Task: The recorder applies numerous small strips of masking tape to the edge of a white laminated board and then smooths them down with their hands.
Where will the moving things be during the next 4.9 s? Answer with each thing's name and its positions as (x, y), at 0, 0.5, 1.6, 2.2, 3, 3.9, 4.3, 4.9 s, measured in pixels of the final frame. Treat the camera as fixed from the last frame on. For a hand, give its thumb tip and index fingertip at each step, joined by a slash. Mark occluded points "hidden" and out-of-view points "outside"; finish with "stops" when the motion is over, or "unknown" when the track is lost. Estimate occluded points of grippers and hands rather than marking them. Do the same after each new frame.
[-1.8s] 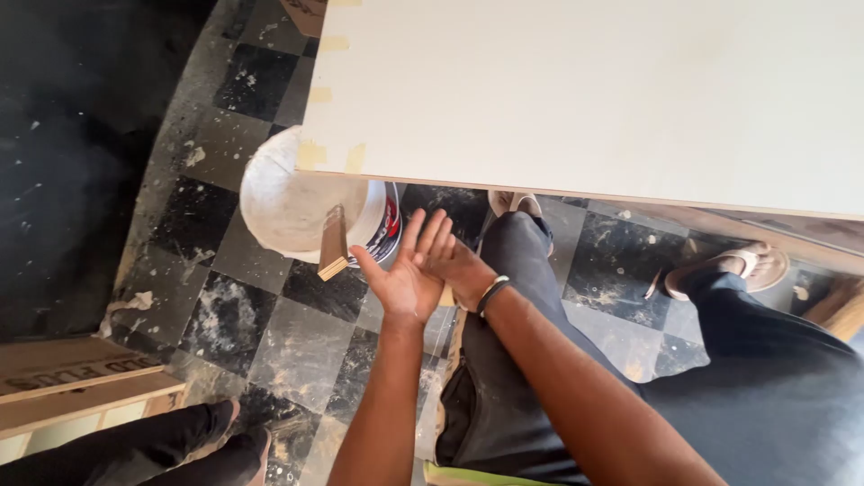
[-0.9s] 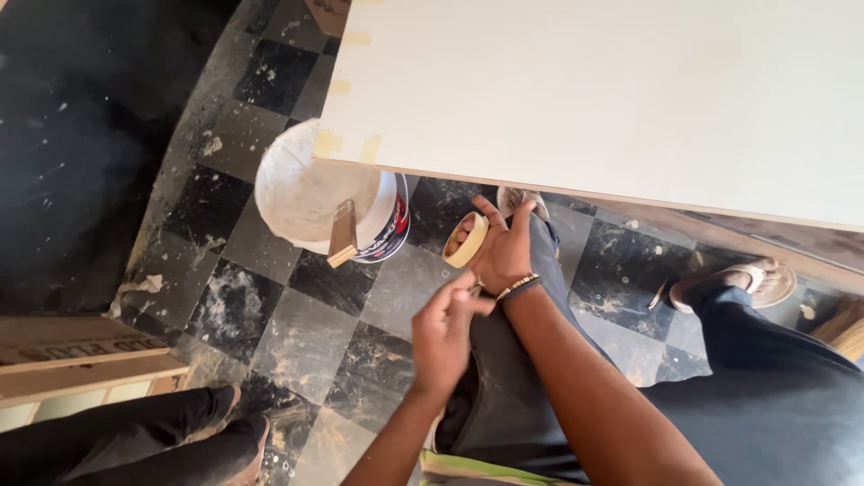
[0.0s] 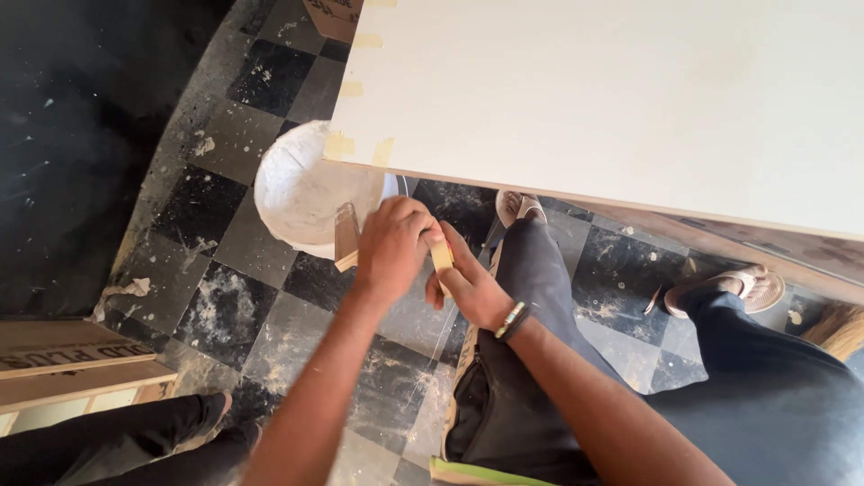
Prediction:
masking tape roll: (443, 263) (418, 227) (415, 232) (462, 244) (456, 226) (454, 244) (507, 244) (505, 240)
left hand: (439, 228)/(429, 227) (435, 155)/(429, 148) (423, 181)/(430, 146) (423, 205)/(420, 165) (475, 157)/(461, 152) (463, 178)/(476, 152) (521, 237)/(519, 215) (528, 165)/(510, 142)
right hand: (443, 272)/(440, 222) (426, 202)/(421, 185) (435, 191)/(428, 199) (450, 263)/(480, 208) (463, 206)/(454, 192) (478, 212)/(460, 210) (495, 261)/(517, 202) (518, 226)/(507, 215)

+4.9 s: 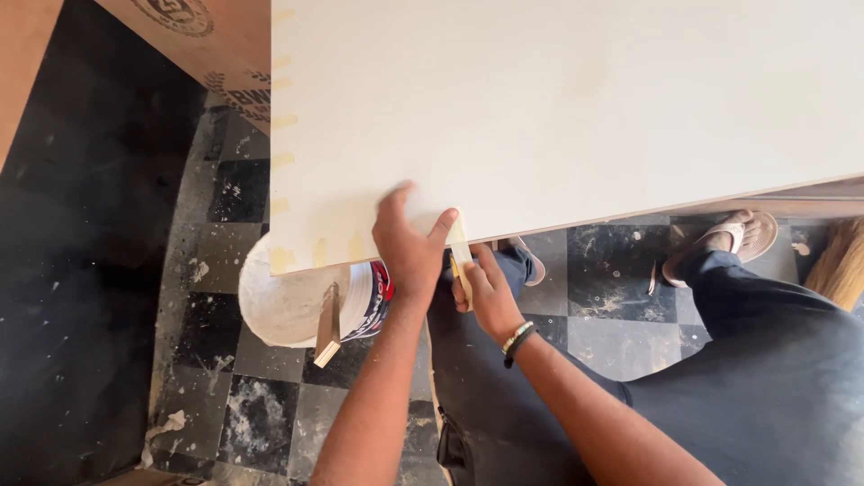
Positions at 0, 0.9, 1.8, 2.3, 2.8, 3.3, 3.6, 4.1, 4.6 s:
masking tape roll: (462, 278) (456, 277) (532, 291) (513, 274) (495, 285) (569, 257) (576, 250) (557, 231) (545, 248)
left hand: (452, 209)/(428, 195) (452, 229)/(457, 197) (522, 228)/(513, 230) (520, 244)/(513, 213) (497, 230)/(502, 203) (571, 249)/(553, 216) (566, 213)/(554, 214) (556, 166)/(543, 167) (546, 207)/(558, 173)
right hand: (469, 262)/(458, 254) (468, 240)/(468, 249) (518, 255)/(502, 248) (514, 248)/(503, 249) (506, 244)/(495, 257) (553, 270)/(570, 218) (568, 261)/(582, 206) (570, 220)/(556, 210) (549, 220)/(538, 234)

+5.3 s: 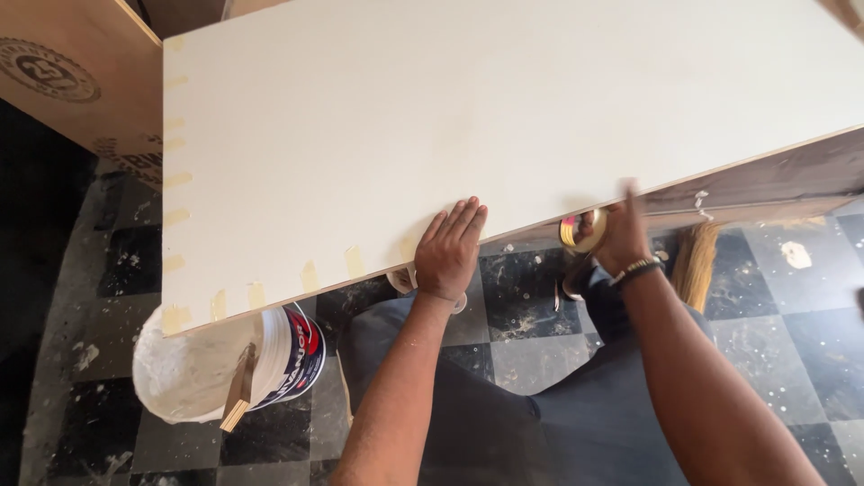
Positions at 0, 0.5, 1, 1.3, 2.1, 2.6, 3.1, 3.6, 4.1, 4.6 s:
masking tape roll: (582, 229) (579, 278) (514, 293) (514, 293) (522, 281) (512, 301) (575, 286) (562, 287) (548, 291) (554, 310)
left hand: (475, 227)/(483, 206) (464, 240)/(470, 215) (525, 295)/(509, 278) (520, 264)/(510, 262) (543, 261)/(535, 213) (535, 243)/(538, 212) (595, 288)/(575, 274) (582, 227)/(567, 228) (572, 257)/(575, 216) (548, 227)/(564, 206)
right hand: (626, 185)/(596, 195) (602, 231)/(583, 253) (513, 316)/(517, 259) (517, 289)/(504, 253) (529, 259)/(515, 255) (539, 269)/(524, 269) (572, 291)/(583, 246) (579, 272)/(559, 260) (559, 271)/(542, 273) (570, 275)/(545, 273)

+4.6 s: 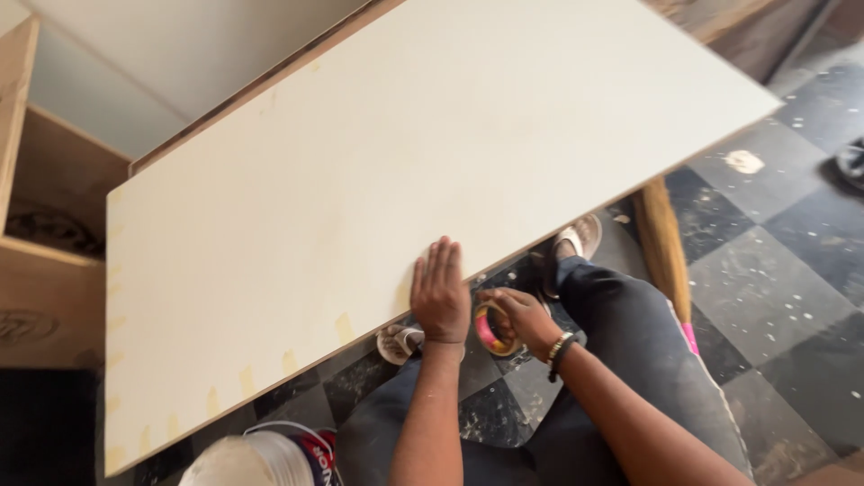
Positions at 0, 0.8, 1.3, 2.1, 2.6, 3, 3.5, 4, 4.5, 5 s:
masking tape roll: (498, 328) (532, 307) (532, 291) (546, 293) (591, 291) (585, 289) (583, 295) (630, 305) (631, 296) (627, 297)
left hand: (454, 263)/(455, 242) (530, 290)/(521, 292) (519, 231)/(488, 216) (511, 247)/(517, 220) (603, 246)/(590, 251) (588, 228)/(554, 217) (601, 252)/(591, 206) (631, 272)/(602, 230) (631, 224)/(622, 225) (665, 249)/(647, 189)
right hand: (497, 292)/(479, 299) (535, 318)/(523, 272) (543, 274)/(525, 270) (542, 282)/(534, 275) (597, 289)/(577, 245) (597, 273)/(579, 253) (583, 269)/(569, 269) (634, 296)/(626, 262) (633, 267)/(624, 248) (636, 254)/(619, 263)

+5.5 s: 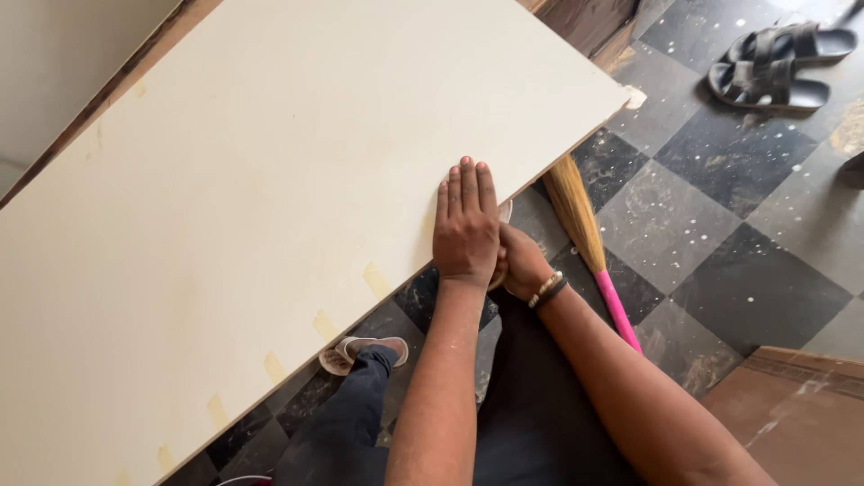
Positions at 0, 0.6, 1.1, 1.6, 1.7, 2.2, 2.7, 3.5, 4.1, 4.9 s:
masking tape roll: (498, 267) (521, 244) (522, 232) (539, 235) (545, 237) (565, 241) (562, 202) (574, 199) (585, 196) (589, 193)
left hand: (484, 196)/(475, 164) (509, 193)/(498, 198) (495, 171)/(462, 155) (527, 190)/(502, 149) (517, 187)/(505, 149) (568, 224)/(554, 215) (547, 147)/(535, 147) (557, 160)/(550, 118) (604, 187)/(586, 193) (615, 146)/(567, 99)
right hand: (496, 220)/(499, 243) (525, 249)/(510, 190) (531, 215)/(511, 208) (523, 198)/(509, 200) (523, 198)/(502, 203) (560, 235)/(563, 186) (571, 195)/(552, 178) (560, 190)/(542, 171) (598, 212)/(609, 148) (595, 154)/(581, 168)

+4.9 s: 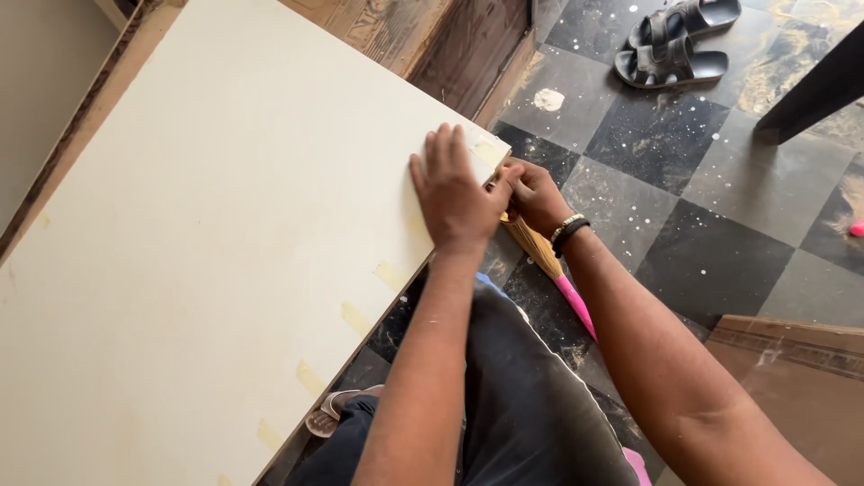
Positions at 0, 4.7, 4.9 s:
masking tape roll: (508, 205) hidden (437, 266)
white laminated board: (203, 250) (176, 310) (183, 329)
left hand: (510, 161)/(456, 126) outside outside
right hand: (503, 168)/(496, 183) (460, 330)/(456, 305) (419, 211)/(411, 230)

